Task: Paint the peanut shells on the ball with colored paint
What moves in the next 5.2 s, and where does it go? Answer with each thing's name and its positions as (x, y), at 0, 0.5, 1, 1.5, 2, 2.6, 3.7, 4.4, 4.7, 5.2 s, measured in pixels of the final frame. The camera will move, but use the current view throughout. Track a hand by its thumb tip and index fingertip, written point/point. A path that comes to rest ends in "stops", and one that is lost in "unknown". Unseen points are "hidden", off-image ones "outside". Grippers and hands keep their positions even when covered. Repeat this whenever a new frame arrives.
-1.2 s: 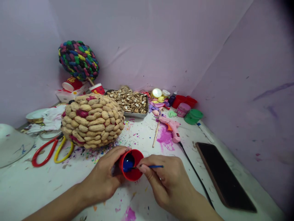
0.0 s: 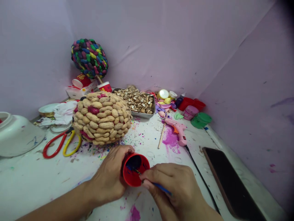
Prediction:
red plastic paint cup: (136, 169) (136, 168) (136, 167) (138, 166) (138, 165) (134, 175) (134, 172) (132, 166) (134, 163) (135, 164)
thin blue paintbrush: (151, 181) (150, 174) (153, 173) (156, 171) (159, 167) (159, 171) (158, 167) (153, 166) (156, 165) (149, 170)
left hand: (132, 173)/(134, 153) (131, 170)/(134, 154) (131, 171)/(134, 156) (134, 172)/(136, 157) (134, 178)/(134, 154) (123, 181)/(135, 159) (124, 177)/(135, 158) (120, 169)/(124, 151) (124, 168)/(127, 150) (129, 168)/(134, 149)
right hand: (145, 180)/(140, 184) (146, 172)/(137, 178) (151, 172)/(144, 177) (151, 170)/(143, 171) (153, 166)/(147, 175) (152, 172)/(146, 175) (151, 171)/(144, 174) (150, 171)/(140, 169) (149, 171)/(142, 169) (149, 167)/(140, 169)

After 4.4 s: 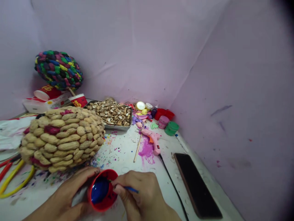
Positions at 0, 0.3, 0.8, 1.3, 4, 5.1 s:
red plastic paint cup: (103, 190) (106, 186) (103, 189) (104, 188) (91, 189) (91, 189)
thin blue paintbrush: (120, 186) (124, 184) (116, 192) (125, 185) (121, 183) (117, 183)
partly painted peanut shell ball: (63, 139) (63, 139) (63, 139) (63, 139) (56, 136) (60, 144)
left hand: (89, 197)/(96, 172) (93, 195)/(99, 171) (98, 194)/(105, 169) (98, 196)/(107, 173) (9, 140)/(38, 130) (54, 168)/(15, 125)
right hand: (115, 193)/(106, 193) (114, 194)/(109, 192) (115, 189)/(105, 194) (118, 189)/(109, 195) (114, 185)/(109, 187) (111, 184)/(107, 186)

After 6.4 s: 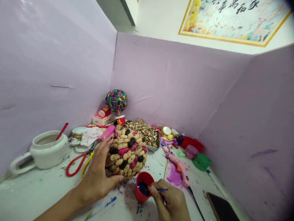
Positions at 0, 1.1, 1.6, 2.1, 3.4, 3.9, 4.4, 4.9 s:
thin blue paintbrush: (156, 189) (178, 159) (171, 155) (171, 160) (174, 156) (172, 160) (172, 156) (172, 156)
right hand: (152, 187)/(148, 192) (178, 154)/(169, 155) (172, 152)/(165, 153) (170, 156)/(162, 158) (173, 153)/(166, 153) (172, 156)/(164, 161) (173, 151)/(165, 154) (173, 152)/(166, 155)

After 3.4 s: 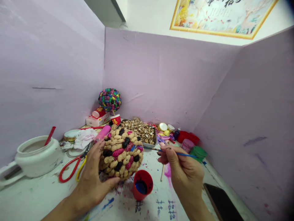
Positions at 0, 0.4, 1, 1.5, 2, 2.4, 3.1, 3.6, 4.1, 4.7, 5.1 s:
right hand: (166, 148)/(160, 150) (165, 152)/(158, 158) (166, 147)/(159, 150) (167, 148)/(159, 152) (167, 146)/(159, 150) (169, 148)/(161, 152) (167, 148)/(160, 153) (168, 148)/(161, 152) (166, 150)/(158, 155) (166, 149)/(159, 152) (167, 149)/(160, 155)

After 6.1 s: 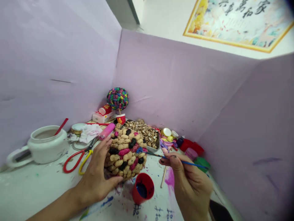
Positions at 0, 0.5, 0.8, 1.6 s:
thin blue paintbrush: (174, 160) (168, 153) (166, 144) (164, 139)
right hand: (171, 157)/(164, 157) (167, 147)/(163, 149) (162, 140)/(159, 144) (158, 135)/(157, 140)

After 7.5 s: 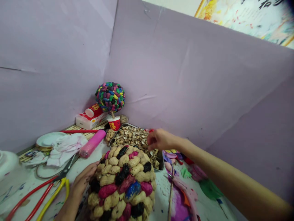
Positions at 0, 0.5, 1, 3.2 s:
thin blue paintbrush: hidden outside outside (203, 198)
partly painted peanut shell ball: hidden (121, 188) (119, 182) hidden
metal tray of peanut shells: (137, 143) (139, 140) (142, 140) (149, 142)
right hand: (143, 143)/(144, 140) (147, 166)/(147, 158) (154, 159)/(154, 152) (176, 177)/(171, 184)

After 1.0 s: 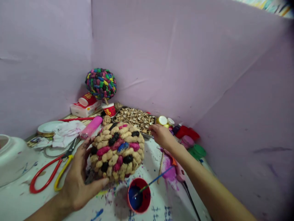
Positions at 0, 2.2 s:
thin blue paintbrush: (153, 180) (175, 148)
right hand: (147, 136)/(148, 131) (163, 145)/(161, 151)

